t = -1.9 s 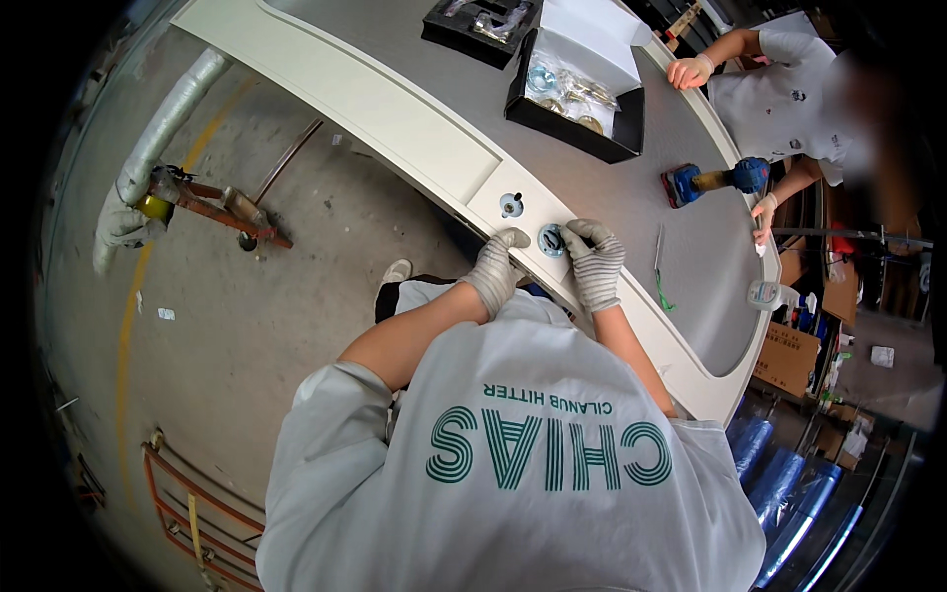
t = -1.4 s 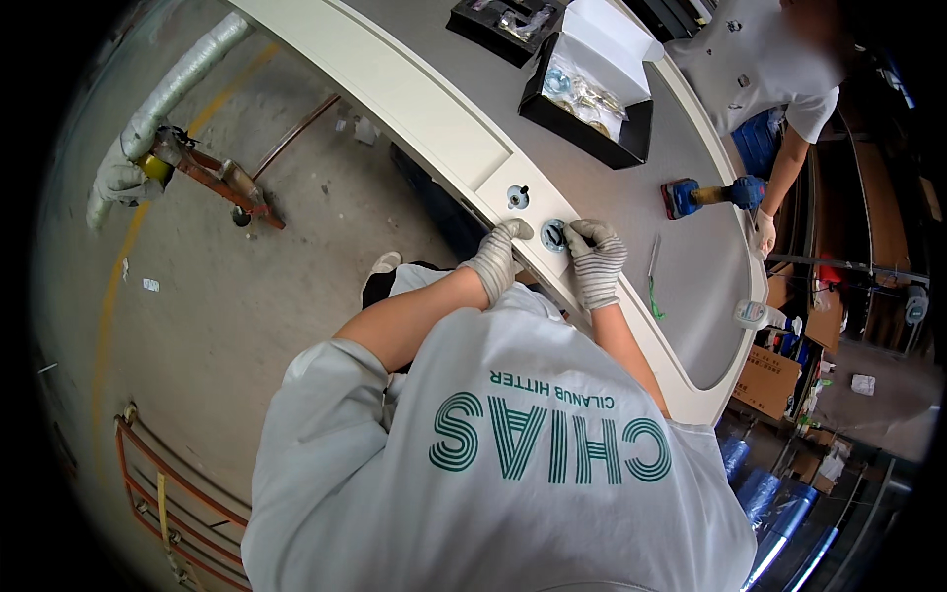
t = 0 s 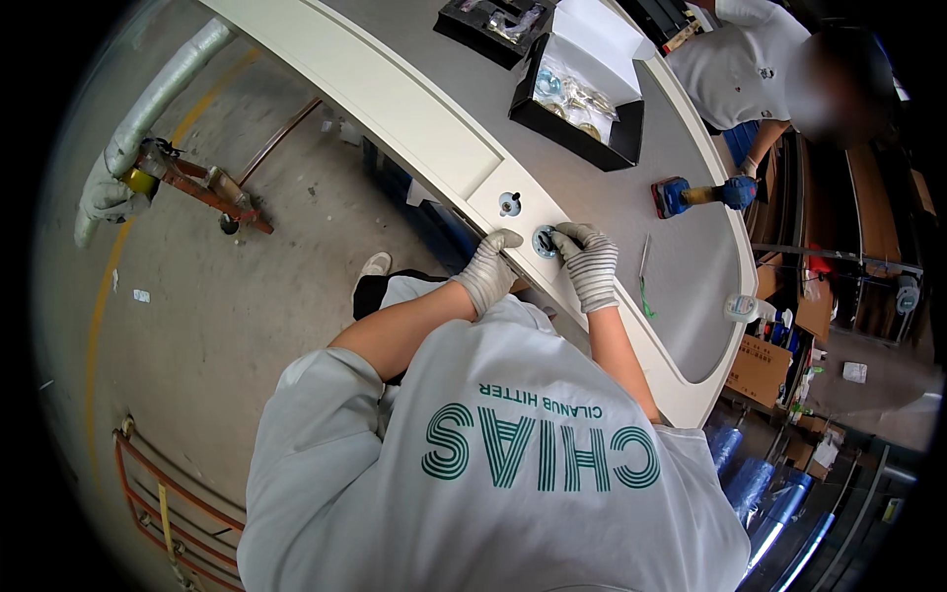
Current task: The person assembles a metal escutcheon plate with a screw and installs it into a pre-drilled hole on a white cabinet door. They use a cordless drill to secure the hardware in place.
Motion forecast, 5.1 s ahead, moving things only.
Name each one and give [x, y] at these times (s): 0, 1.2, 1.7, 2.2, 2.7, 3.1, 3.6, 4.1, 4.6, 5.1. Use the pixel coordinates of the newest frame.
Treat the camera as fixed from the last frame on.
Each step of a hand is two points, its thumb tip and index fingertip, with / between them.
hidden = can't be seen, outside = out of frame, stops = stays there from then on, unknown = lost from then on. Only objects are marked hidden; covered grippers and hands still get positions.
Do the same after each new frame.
blue cordless drill: [706, 194] [706, 194] [706, 194] [706, 214] [687, 298] [647, 333] [644, 323] [644, 320] [656, 309] [659, 295]
left hand: [513, 239]/[529, 228] [510, 247]/[528, 235] [505, 251]/[520, 233] [509, 243]/[526, 234] [503, 252]/[518, 245] [500, 258]/[507, 260] [496, 265]/[509, 268] [498, 263]/[502, 271] [503, 259]/[506, 267] [508, 258]/[513, 260]
right hand: [557, 238]/[558, 231] [555, 240]/[566, 235] [625, 210]/[653, 209] [720, 195]/[716, 199] [674, 311]/[666, 290] [622, 362]/[616, 342] [620, 355]/[620, 333] [619, 353]/[619, 332] [631, 340]/[631, 333] [644, 325]/[642, 310]

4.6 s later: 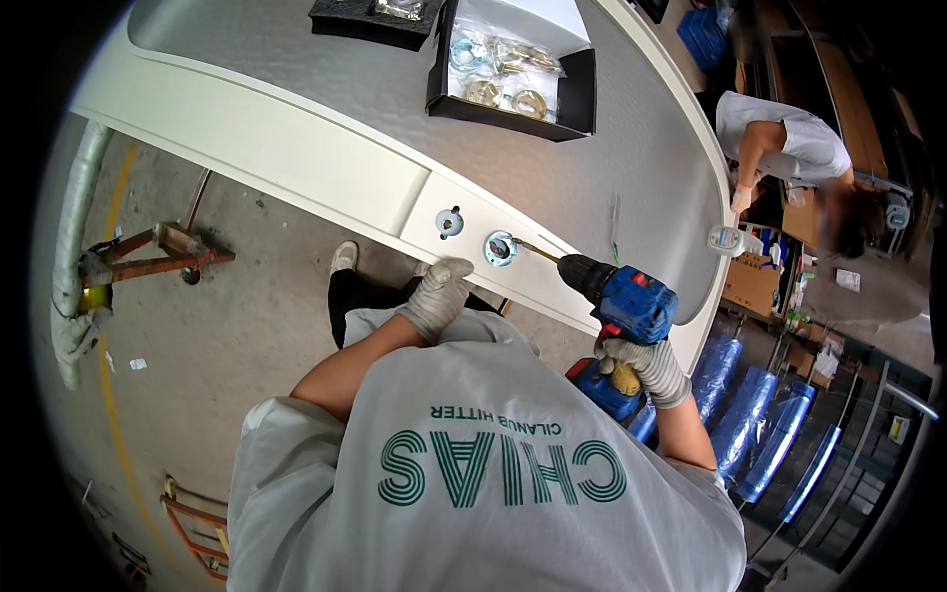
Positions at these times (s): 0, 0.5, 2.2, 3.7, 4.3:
blue cordless drill: [627, 323] [628, 313] [623, 308] [719, 269] [686, 256]
left hand: [459, 265]/[465, 272] [464, 266]/[470, 263] [465, 258]/[461, 273] [458, 257]/[460, 249] [444, 244]/[445, 236]
right hand: [604, 349]/[605, 337] [616, 336]/[614, 316] [611, 330]/[609, 309] [699, 254]/[703, 250] [663, 236]/[664, 239]

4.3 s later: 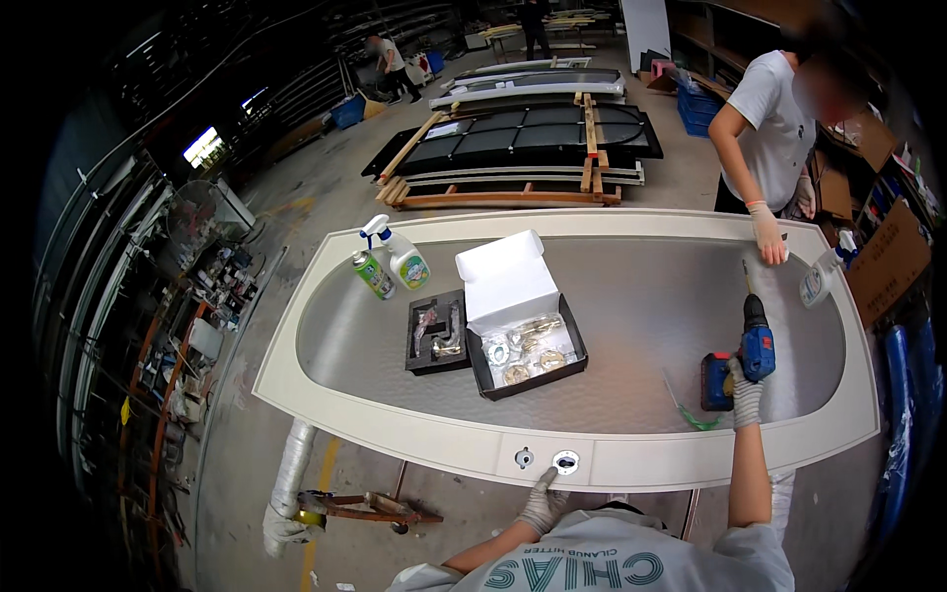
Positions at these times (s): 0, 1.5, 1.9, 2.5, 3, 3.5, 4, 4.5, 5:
silver screw: hidden hidden hidden [667, 368] [606, 437] [575, 470] [577, 478] [571, 490] [567, 490]
left hand: [552, 471]/[558, 465] [555, 470]/[565, 465] [539, 470]/[561, 468] [554, 471]/[556, 466] [558, 473]/[557, 465] [559, 475]/[563, 466] [560, 480]/[571, 474] [567, 532]/[570, 517] [565, 541]/[570, 540]
right hand: [729, 359]/[734, 359] [560, 469]/[562, 454] [502, 460]/[499, 441] [672, 384]/[674, 376] [604, 442]/[604, 436] [575, 473]/[577, 467] [573, 482]/[574, 473] [573, 495]/[573, 486] [574, 499]/[566, 484]

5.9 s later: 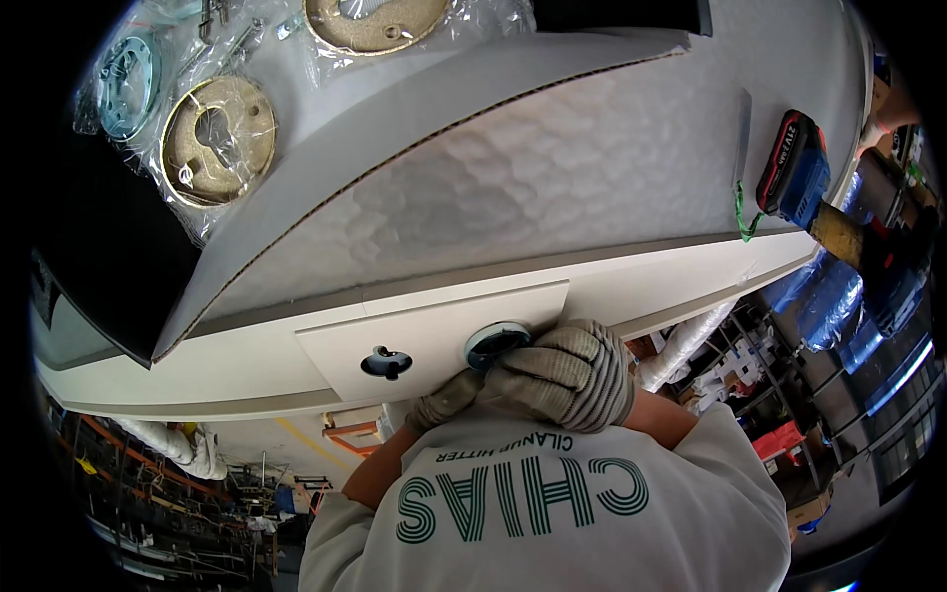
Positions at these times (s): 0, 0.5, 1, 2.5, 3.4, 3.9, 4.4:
blue cordless drill: [843, 235] [843, 235] [843, 235] [722, 381] [691, 394] [669, 383] [717, 403]
left hand: [484, 362]/[490, 349] [482, 358]/[487, 343] [455, 331]/[475, 305] [476, 297]/[479, 250] [490, 301]/[494, 254] [486, 301]/[493, 256] [492, 313]/[492, 264]
right hand: [522, 393]/[498, 377] [514, 379]/[507, 381] [503, 367]/[499, 370] [687, 438]/[699, 396] [654, 435]/[655, 407] [669, 420]/[662, 383] [675, 461]/[683, 433]

